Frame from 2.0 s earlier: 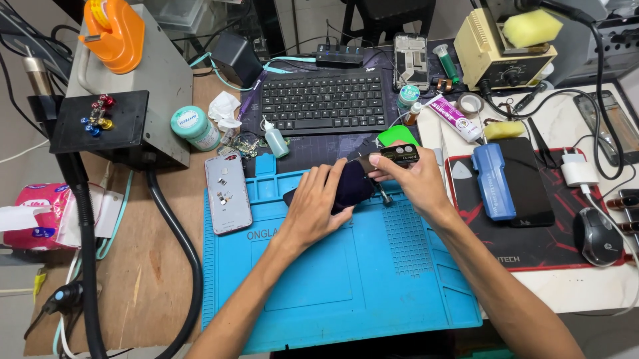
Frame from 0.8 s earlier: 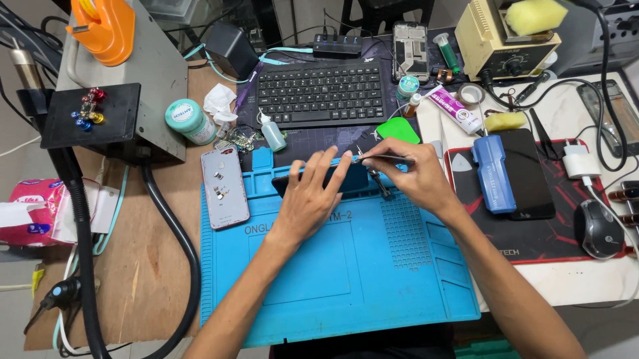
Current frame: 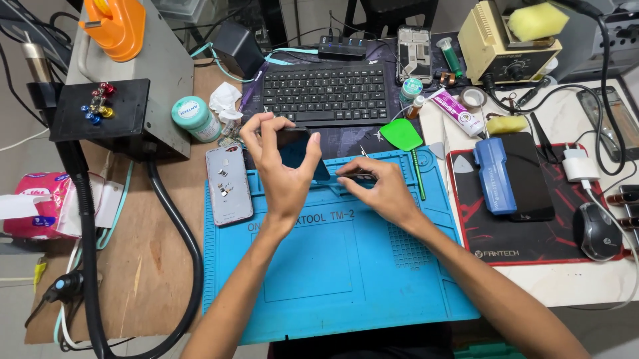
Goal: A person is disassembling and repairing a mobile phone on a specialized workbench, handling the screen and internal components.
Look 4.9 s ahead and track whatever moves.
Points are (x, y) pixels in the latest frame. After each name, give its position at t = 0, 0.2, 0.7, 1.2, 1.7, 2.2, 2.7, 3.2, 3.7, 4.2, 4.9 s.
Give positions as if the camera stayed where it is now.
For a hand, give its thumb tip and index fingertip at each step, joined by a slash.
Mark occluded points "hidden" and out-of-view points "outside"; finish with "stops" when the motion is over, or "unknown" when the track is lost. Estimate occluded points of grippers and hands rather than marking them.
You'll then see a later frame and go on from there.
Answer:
black phone screen panel: (299, 153) (309, 161) (301, 160) (307, 163) (305, 160) (313, 161) (309, 161) (309, 160) (315, 163) stops
phone body frame with silver plate: (297, 153) (305, 159) (298, 157) (304, 160) (302, 157) (310, 158) (306, 158) (306, 157) (312, 160) stops
left hand: (315, 133)/(292, 129) (307, 131)/(295, 126) (288, 127)/(281, 126) (295, 128)/(287, 126) (291, 128)/(284, 125) (302, 129)/(296, 125) (294, 130)/(287, 126) (292, 128)/(287, 125) (304, 129)/(300, 127) (309, 128)/(304, 125) (309, 130)/(303, 128)
right hand: (342, 179)/(335, 172) (345, 181)/(339, 178) (342, 177)/(340, 179) (338, 176)/(336, 178) (341, 173)/(340, 176) (339, 169)/(338, 173) (337, 170)/(336, 173) (337, 167)/(336, 170) (334, 164)/(335, 167) (345, 171)/(344, 165) (342, 170)/(340, 170)

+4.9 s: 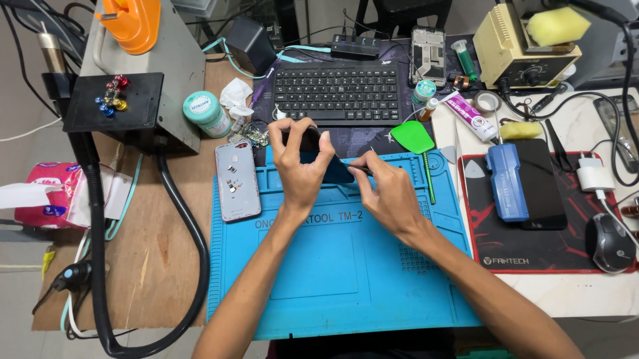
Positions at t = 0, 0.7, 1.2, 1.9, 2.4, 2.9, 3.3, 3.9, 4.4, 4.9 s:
black phone screen panel: (330, 164) (333, 160) (332, 159) (333, 160) (333, 159) (332, 161) (334, 160) (348, 145) (355, 148) (340, 137)
phone body frame with silver plate: (327, 160) (330, 158) (329, 157) (330, 158) (330, 157) (329, 159) (331, 158) (346, 147) (352, 150) (337, 140)
black-handled pry blade: (361, 170) (361, 165) (363, 162) (362, 157) (360, 154) (354, 153) (361, 151) (402, 130) (393, 144) (379, 135)
left hand: (322, 129)/(316, 126) (317, 138)/(326, 128) (316, 137)/(325, 128) (315, 137)/(327, 130) (317, 137)/(326, 130) (317, 138)/(326, 131) (318, 138)/(328, 133) (307, 134)/(341, 117) (340, 168)/(357, 136) (321, 148)/(338, 122)
right hand: (353, 170)/(351, 169) (350, 166)/(348, 166) (352, 162)/(349, 164) (352, 157)/(349, 161) (350, 156)/(349, 156) (342, 154)/(341, 155) (348, 153)/(347, 156) (385, 126)/(382, 127) (382, 131)/(378, 133) (378, 137)/(377, 131)

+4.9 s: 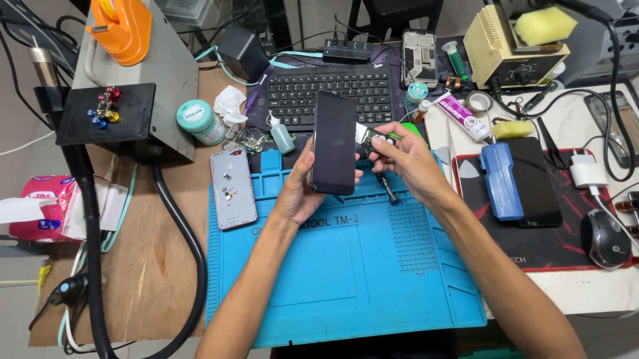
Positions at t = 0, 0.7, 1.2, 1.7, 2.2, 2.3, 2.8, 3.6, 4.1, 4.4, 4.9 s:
black phone screen panel: (334, 143) (320, 161) (316, 164) (314, 163) (313, 165) (308, 161) (298, 151) (297, 138) (315, 150) hidden hidden
phone body frame with silver plate: (332, 146) (320, 163) (316, 166) (314, 165) (313, 167) (308, 163) (297, 153) (295, 143) (311, 149) (309, 160) (304, 163)
black-handled pry blade: (373, 140) (359, 158) (353, 160) (352, 159) (351, 162) (347, 172) (343, 170) (344, 183) (331, 176) (346, 186) (338, 182)
left hand: (316, 154)/(332, 128) (297, 136)/(324, 128) (294, 145)/(317, 139) (293, 141)/(316, 136) (294, 137)/(321, 131) (283, 134)/(313, 127) (268, 133)/(293, 120) (291, 139)/(256, 111) (328, 152)/(308, 122) (334, 160)/(315, 133) (317, 161)/(303, 135)
right hand: (373, 141)/(371, 136) (354, 157)/(355, 153) (350, 159)/(350, 158) (351, 160)/(350, 158) (348, 163)/(347, 164) (343, 175)/(340, 173) (345, 173)/(339, 172) (342, 179)/(334, 186) (337, 184)/(331, 185) (341, 185)/(339, 189) (335, 180)/(333, 183)

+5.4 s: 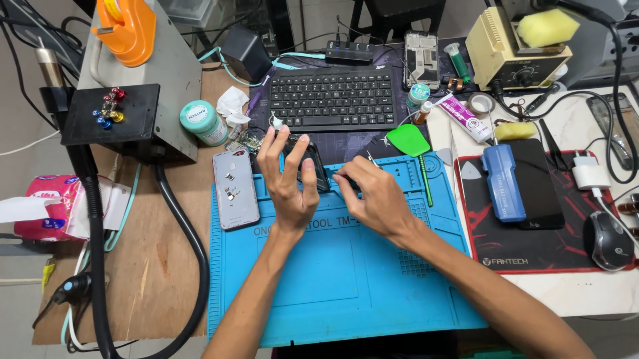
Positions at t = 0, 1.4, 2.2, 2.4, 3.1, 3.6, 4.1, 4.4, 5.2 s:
black phone screen panel: hidden (327, 163) (308, 165) (299, 157) (312, 160) (316, 164) stops
phone body frame with silver plate: (308, 165) (319, 163) (305, 167) (295, 161) (309, 164) (311, 172) (314, 174) stops
black-handled pry blade: (341, 178) (346, 172) (325, 164) hidden hidden hidden hidden hidden hidden
left hand: (305, 161)/(308, 137) (303, 164)/(326, 136) (301, 142)/(282, 120) (281, 136)/(265, 119) (299, 147)/(283, 122) (303, 148)/(290, 122) (306, 150)/(295, 123) (308, 151)/(295, 123) (315, 154)/(299, 127)
right hand: (339, 176)/(336, 180) (341, 169)/(339, 171) (327, 202)/(326, 151) (321, 204)/(323, 158) (324, 208)/(327, 169) (326, 212)/(330, 173) (327, 213)/(333, 172) (327, 214)/(329, 165) (326, 207)/(328, 170)

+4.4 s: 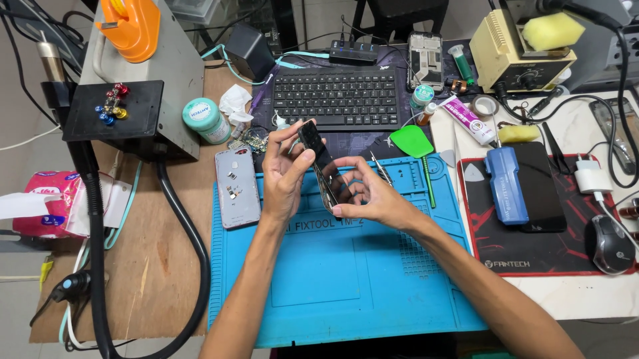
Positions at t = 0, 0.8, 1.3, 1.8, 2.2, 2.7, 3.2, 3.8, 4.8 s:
right hand: (330, 215)/(333, 165) (329, 208)/(332, 170) (328, 208)/(330, 170) (328, 207)/(328, 169) (330, 206)/(328, 170) (334, 205)/(331, 171) (336, 203)/(341, 164) (338, 199)/(343, 156) (346, 202)/(347, 169)

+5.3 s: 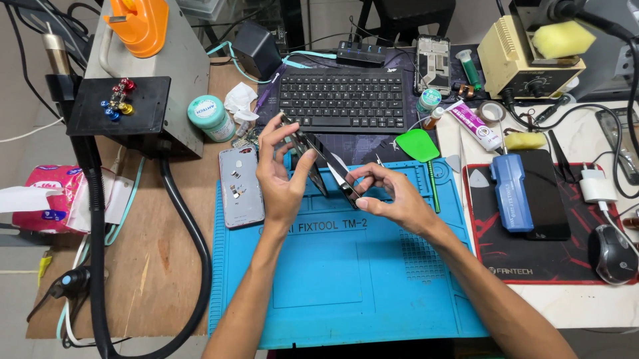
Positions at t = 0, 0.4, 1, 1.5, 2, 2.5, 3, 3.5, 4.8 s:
black phone screen panel: (332, 166) (331, 168) (339, 168) (367, 152) (379, 171) (375, 148) (344, 162) (324, 185) (342, 177)
phone body frame with silver plate: (309, 165) (304, 166) (273, 167) (267, 166) (318, 204) (319, 210) stops
left hand: (312, 149)/(294, 127) (302, 147)/(282, 126) (248, 137)/(250, 114) (237, 141)/(238, 120) (315, 166)/(317, 151) (304, 152)/(309, 149) (343, 136)/(343, 130) (351, 179)/(352, 167) (351, 163)/(350, 158)
right hand: (355, 205)/(347, 178) (359, 210)/(347, 180) (366, 202)/(352, 175) (391, 179)/(364, 159) (434, 189)/(364, 193) (422, 162)/(355, 167) (363, 187)/(338, 176) (363, 174)/(364, 165) (378, 167)/(376, 162)

